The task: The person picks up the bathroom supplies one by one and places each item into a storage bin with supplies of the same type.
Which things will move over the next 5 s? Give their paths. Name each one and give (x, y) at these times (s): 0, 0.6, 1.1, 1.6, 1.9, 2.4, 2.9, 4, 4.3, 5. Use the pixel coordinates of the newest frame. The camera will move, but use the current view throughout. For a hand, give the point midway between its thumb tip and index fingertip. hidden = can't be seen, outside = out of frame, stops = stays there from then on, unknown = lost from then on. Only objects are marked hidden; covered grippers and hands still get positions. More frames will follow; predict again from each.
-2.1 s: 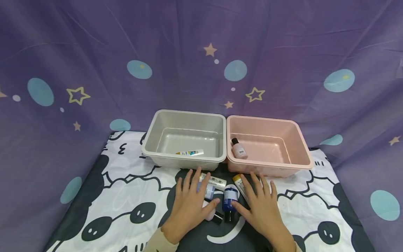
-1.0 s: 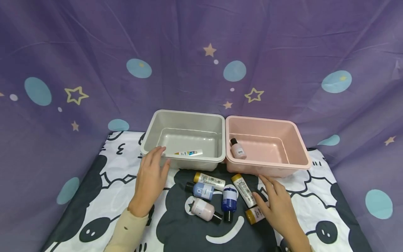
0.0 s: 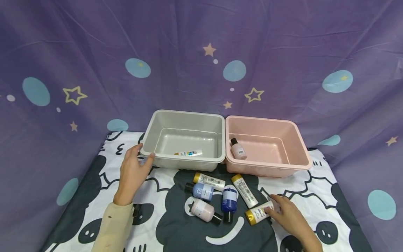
white tube with yellow cap: (259, 213) (263, 213) (265, 214) (262, 207) (259, 196) (252, 158) (222, 125) (197, 125) (188, 146) (188, 146)
right hand: (261, 203) (265, 209) (267, 212) (270, 198) (270, 188) (264, 152) (231, 118) (196, 116) (198, 113) (236, 134)

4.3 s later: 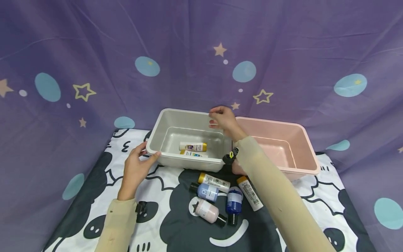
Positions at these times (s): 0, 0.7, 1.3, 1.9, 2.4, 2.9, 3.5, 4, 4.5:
white tube with yellow cap: (250, 193) (250, 193) (250, 193) (250, 193) (249, 193) (251, 193) (258, 191) (256, 178) (241, 138)
right hand: (205, 113) (243, 136) (260, 179) (252, 194) (247, 198) (250, 195) (261, 190) (262, 176) (246, 133)

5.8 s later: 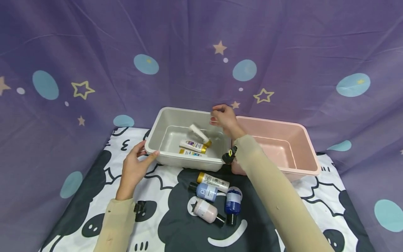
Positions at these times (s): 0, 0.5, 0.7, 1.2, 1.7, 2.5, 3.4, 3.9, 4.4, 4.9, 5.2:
white tube with yellow cap: (213, 182) (213, 182) (213, 182) (213, 182) (213, 182) (214, 182) (213, 182) (219, 181) (227, 182) (233, 179) (234, 166)
right hand: (207, 111) (213, 116) (219, 128) (230, 157) (226, 178) (218, 182) (217, 184) (223, 176) (233, 178) (243, 173) (244, 161)

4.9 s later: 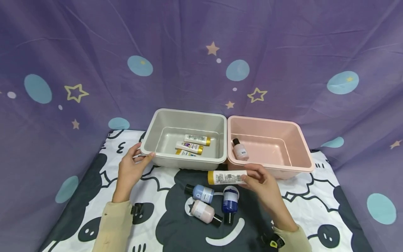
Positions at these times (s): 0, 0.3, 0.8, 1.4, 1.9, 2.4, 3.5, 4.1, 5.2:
white tube with yellow cap: (227, 178) (228, 165) (214, 129) (193, 117) (203, 152) stops
left hand: (141, 147) (142, 147) (142, 147) (142, 147) (142, 147) (142, 147) (142, 147) (142, 148) (172, 179)
right hand: (238, 172) (239, 160) (226, 121) (200, 108) (201, 112) (204, 112) (228, 142) (240, 156) (290, 162)

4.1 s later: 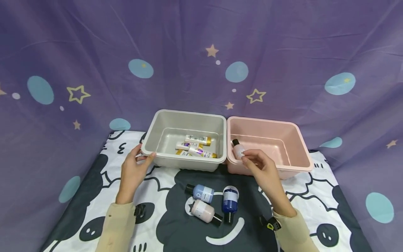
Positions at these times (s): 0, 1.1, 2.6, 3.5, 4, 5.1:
light blue bottle with black cap: (200, 193) (200, 193) (201, 191) (208, 190) (219, 179) (268, 126)
left hand: (142, 148) (173, 178) (186, 184) (193, 181) (201, 171) (256, 115)
right hand: (239, 156) (288, 161) (303, 162) stops

